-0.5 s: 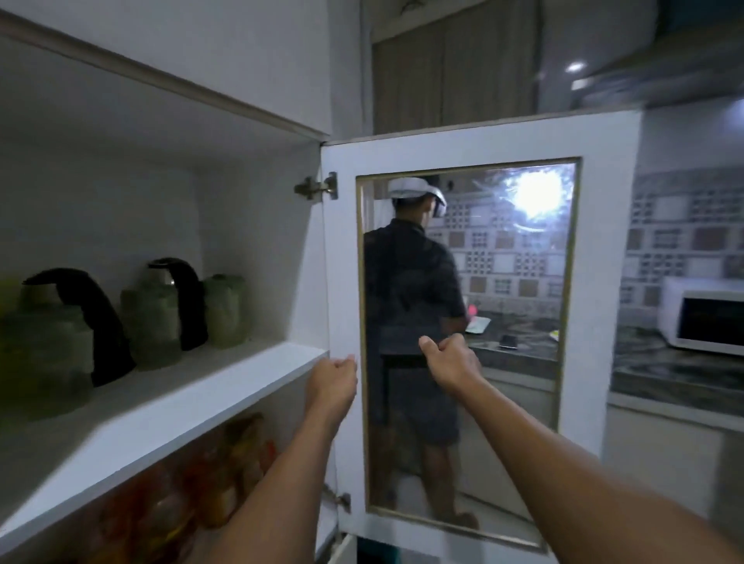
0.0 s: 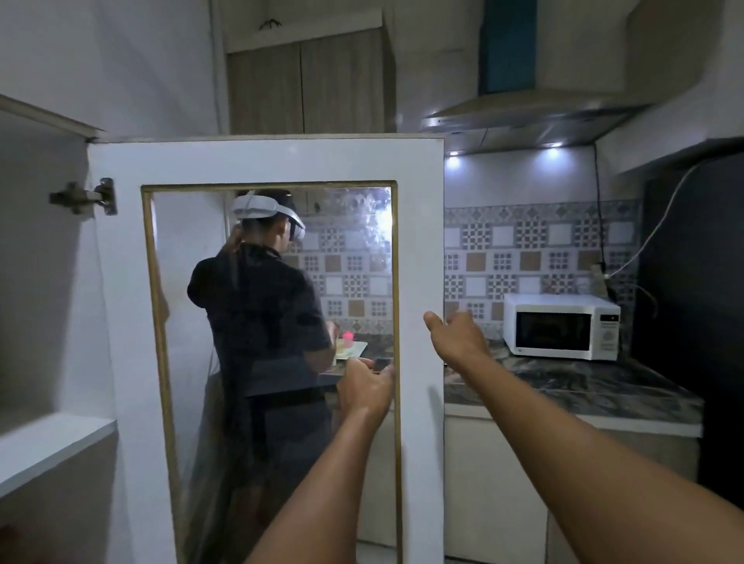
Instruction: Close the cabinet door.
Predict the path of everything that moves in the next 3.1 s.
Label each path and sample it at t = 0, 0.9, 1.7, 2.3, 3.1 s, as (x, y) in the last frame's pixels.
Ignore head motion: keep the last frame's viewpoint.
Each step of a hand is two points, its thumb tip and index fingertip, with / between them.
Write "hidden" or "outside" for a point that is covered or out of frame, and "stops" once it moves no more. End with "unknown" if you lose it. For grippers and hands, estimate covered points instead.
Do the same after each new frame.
wood-framed glass cabinet door: (273, 384) (322, 377) outside outside outside
left hand: (391, 363)/(374, 366) (467, 379)/(400, 365) unknown
right hand: (430, 312)/(453, 318) (427, 291)/(426, 293) unknown

